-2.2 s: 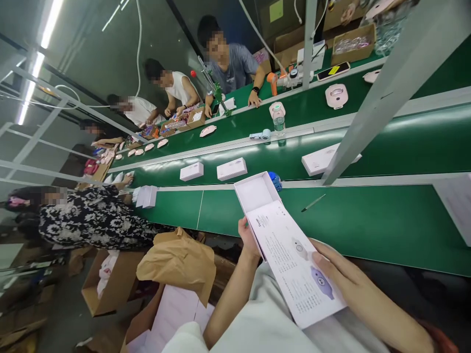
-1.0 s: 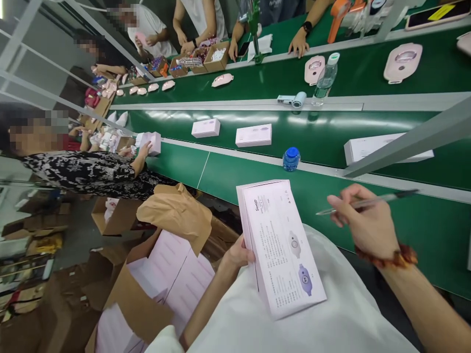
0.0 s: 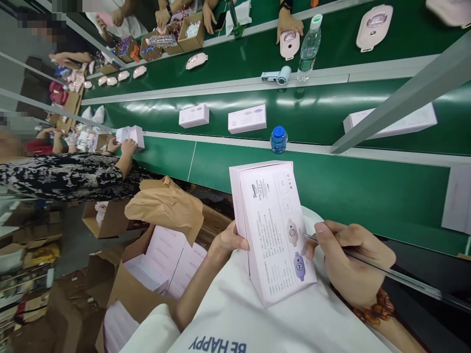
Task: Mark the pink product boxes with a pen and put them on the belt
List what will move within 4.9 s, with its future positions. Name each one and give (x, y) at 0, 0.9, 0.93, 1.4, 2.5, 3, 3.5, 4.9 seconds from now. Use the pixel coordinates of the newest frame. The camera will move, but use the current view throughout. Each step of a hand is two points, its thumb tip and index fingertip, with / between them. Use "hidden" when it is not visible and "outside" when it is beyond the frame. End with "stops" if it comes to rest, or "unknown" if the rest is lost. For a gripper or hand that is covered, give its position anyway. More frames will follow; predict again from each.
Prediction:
pen: (372, 264) (370, 264) (369, 264) (385, 258) hidden hidden (304, 176) (310, 168)
pink product box: (273, 231) (272, 231) (272, 231) (273, 231) (202, 167) (184, 162) stops
pink product box: hidden hidden hidden hidden (129, 282) (132, 281) hidden (252, 188)
left hand: (247, 251)/(271, 223) (246, 249)/(269, 226) (246, 249)/(269, 225) (243, 247)/(261, 230) (199, 260)/(201, 257) (165, 278)/(147, 283) unknown
right hand: (312, 225)/(342, 263) (310, 223)/(338, 261) (310, 223)/(338, 260) (353, 216)/(333, 228) (202, 169)/(204, 168) unknown

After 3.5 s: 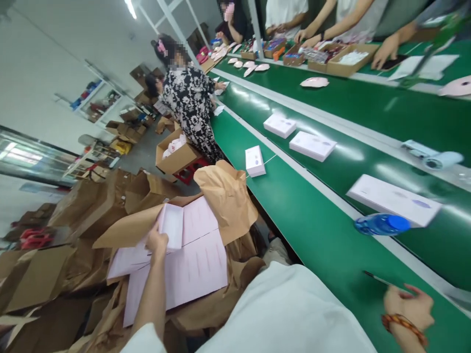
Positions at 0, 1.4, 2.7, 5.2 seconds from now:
pen: (388, 284) (423, 294) stops
pink product box: hidden (383, 289) (382, 291) (421, 309)
right hand: (382, 258)/(380, 263) (363, 271)/(349, 265) (322, 281)/(346, 263) outside/(371, 324)

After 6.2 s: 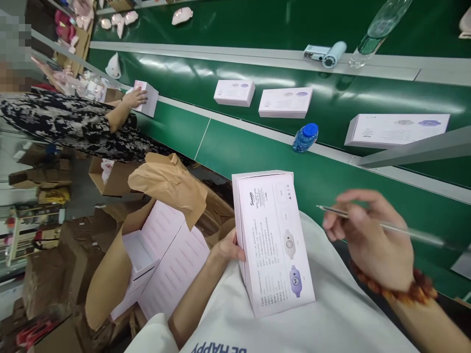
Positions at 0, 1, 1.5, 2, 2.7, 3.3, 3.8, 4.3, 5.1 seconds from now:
pen: (384, 225) (367, 273) (367, 273) (385, 251) (291, 188) (224, 161) (321, 192) (331, 180) (331, 180)
pink product box: (273, 242) (275, 242) (275, 242) (276, 240) (260, 174) (189, 138) stops
pink product box: (139, 253) (139, 253) (139, 253) (139, 253) (139, 253) (139, 253) (133, 256) (169, 231) (262, 202)
left hand: (245, 261)/(260, 230) (248, 266)/(264, 250) (248, 265)/(272, 241) (249, 260)/(266, 237) (238, 207)/(235, 194) (182, 248)/(181, 247) (134, 256)/(130, 261) (180, 243)/(171, 234) (278, 225)/(250, 208)
right hand: (340, 206)/(337, 208) (308, 237)/(330, 272) (307, 235)/(329, 271) (388, 225)/(333, 219) (265, 188)/(270, 178) (214, 159)/(216, 161) (305, 183)/(326, 187) (267, 187)/(270, 184) (286, 187)/(282, 193)

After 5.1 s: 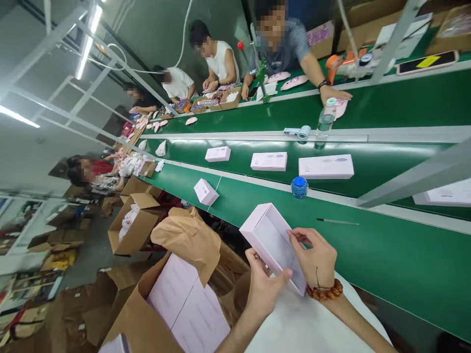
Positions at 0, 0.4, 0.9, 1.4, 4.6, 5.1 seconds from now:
pen: (337, 222) (337, 222) (337, 222) (337, 222) (337, 222) (362, 237)
pink product box: (274, 246) (288, 237) (290, 244) (286, 245) (300, 258) (298, 278)
left hand: (291, 269)/(264, 254) (312, 268)/(278, 250) (309, 270)/(278, 252) (306, 275)/(279, 250) (268, 246)/(289, 236) unknown
right hand: (292, 230)/(291, 236) (311, 226)/(308, 231) (300, 237)/(303, 236) (290, 251)/(296, 233) (329, 304)/(312, 266) unknown

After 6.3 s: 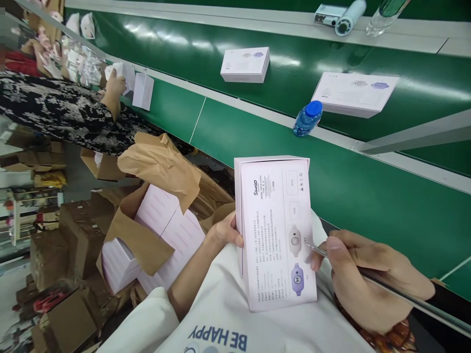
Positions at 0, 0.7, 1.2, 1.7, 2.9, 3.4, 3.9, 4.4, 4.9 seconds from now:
pen: (381, 283) (380, 283) (379, 282) (379, 252) hidden hidden (318, 168) (315, 165) (315, 165)
pink product box: (275, 232) (274, 232) (275, 232) (268, 215) (108, 54) stops
pink product box: (121, 264) (121, 264) (121, 264) (121, 264) (121, 264) (109, 272) (117, 284) (234, 196) (255, 188)
left hand: (244, 228)/(248, 222) (246, 243)/(238, 225) (247, 243)/(257, 222) (237, 221)/(254, 210) (150, 262)/(146, 261) (122, 263)/(112, 266) (147, 258)/(137, 268) (243, 222)/(239, 189) (280, 228)/(267, 186)

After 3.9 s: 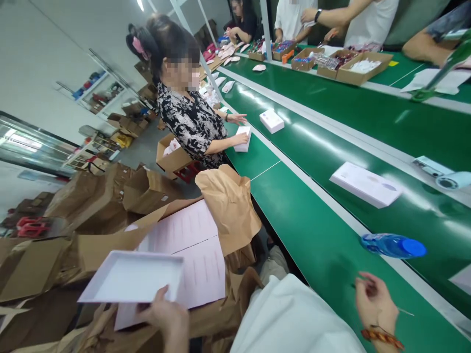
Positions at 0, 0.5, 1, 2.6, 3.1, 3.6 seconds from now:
pen: (383, 298) (377, 290) stops
pink product box: (134, 277) (292, 276) (318, 284) (325, 296) (347, 305) (329, 325)
left hand: (175, 274)/(159, 276) (314, 329)/(300, 272) outside/(332, 290) outside/(326, 278) (314, 307)/(310, 261) (310, 253)/(331, 245)
right hand: (352, 275)/(355, 273) (325, 269)/(323, 264) (366, 295)/(360, 293) (330, 335)/(354, 308) outside outside/(361, 319)

